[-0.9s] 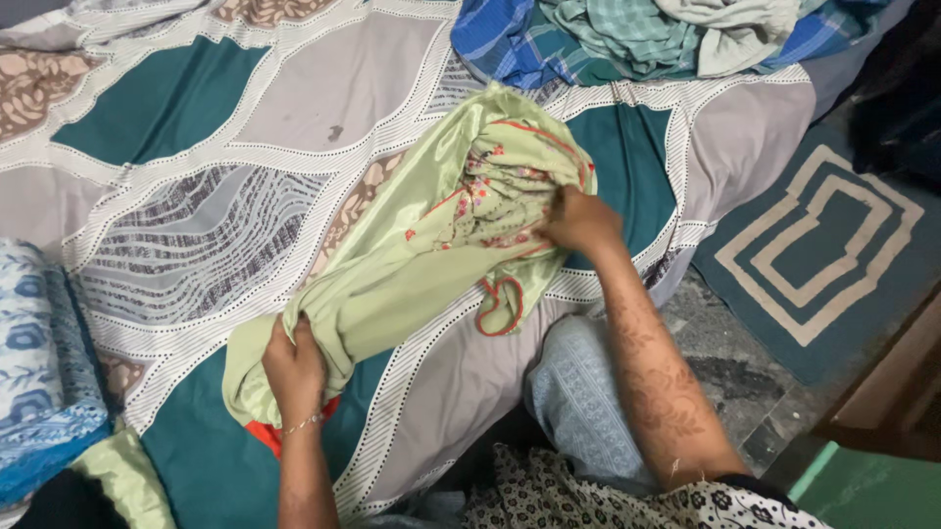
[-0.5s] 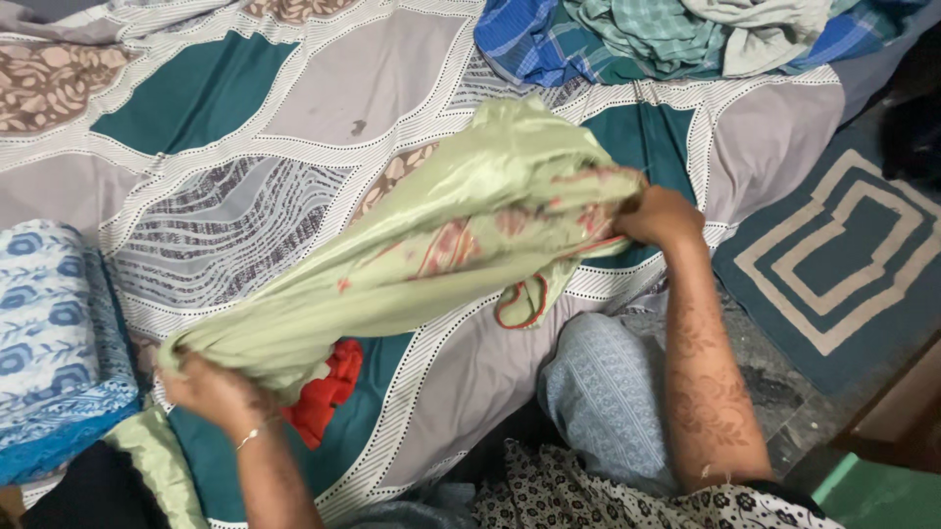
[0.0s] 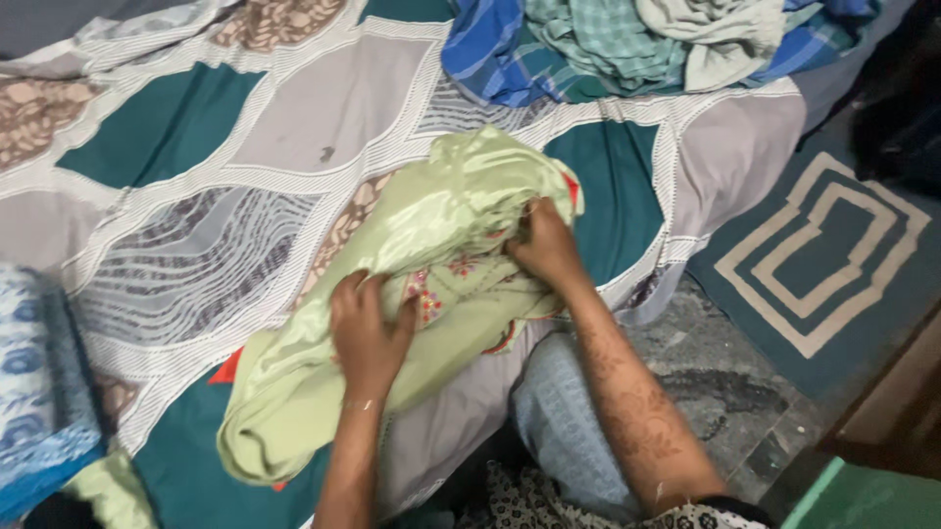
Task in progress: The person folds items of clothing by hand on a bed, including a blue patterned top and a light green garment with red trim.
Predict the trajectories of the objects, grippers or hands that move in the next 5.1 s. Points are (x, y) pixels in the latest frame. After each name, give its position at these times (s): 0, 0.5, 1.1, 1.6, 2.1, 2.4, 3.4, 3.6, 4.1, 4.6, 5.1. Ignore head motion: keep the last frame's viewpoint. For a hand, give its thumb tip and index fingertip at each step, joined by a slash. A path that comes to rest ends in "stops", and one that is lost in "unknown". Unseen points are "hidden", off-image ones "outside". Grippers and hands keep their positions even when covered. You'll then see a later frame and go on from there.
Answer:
light green garment with red trim: (412, 287) (419, 293) (366, 238) (392, 291) (388, 287) (400, 284) (397, 260) (394, 268) (397, 271) (449, 259) (466, 270)
left hand: (407, 304)/(377, 274) (412, 275)/(401, 259) (148, 339)/(141, 305) (295, 369)/(284, 364) (192, 388)/(192, 374) (312, 335)/(280, 331) (343, 332)/(340, 310) (390, 355)/(392, 318) (421, 353)/(417, 315) (471, 367)/(484, 325) (336, 377)/(332, 323)
right hand: (511, 244)/(529, 207) (466, 219)/(470, 198) (581, 142)/(635, 80) (440, 310)/(429, 262) (538, 251)/(544, 229) (507, 275)/(501, 228) (406, 320)/(403, 299) (443, 268)/(441, 257) (398, 343)/(392, 331) (505, 222)/(502, 212) (532, 167)/(537, 154)

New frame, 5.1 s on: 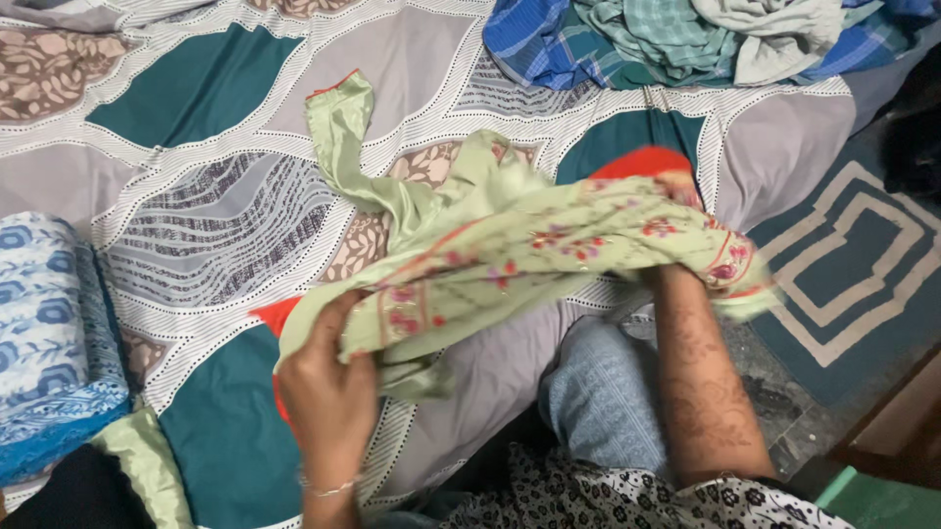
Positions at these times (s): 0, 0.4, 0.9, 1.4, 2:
light green garment with red trim: (493, 250) (474, 252) (423, 246) (419, 264) (464, 263)
left hand: (364, 350)/(361, 295) (369, 334)/(384, 322) (318, 303)/(335, 298) (269, 300)/(307, 272) (392, 317)/(390, 289)
right hand: (560, 149)/(565, 136) (516, 134)/(523, 112) (402, 140)/(404, 110) (522, 221)/(533, 205) (447, 324)/(443, 316)

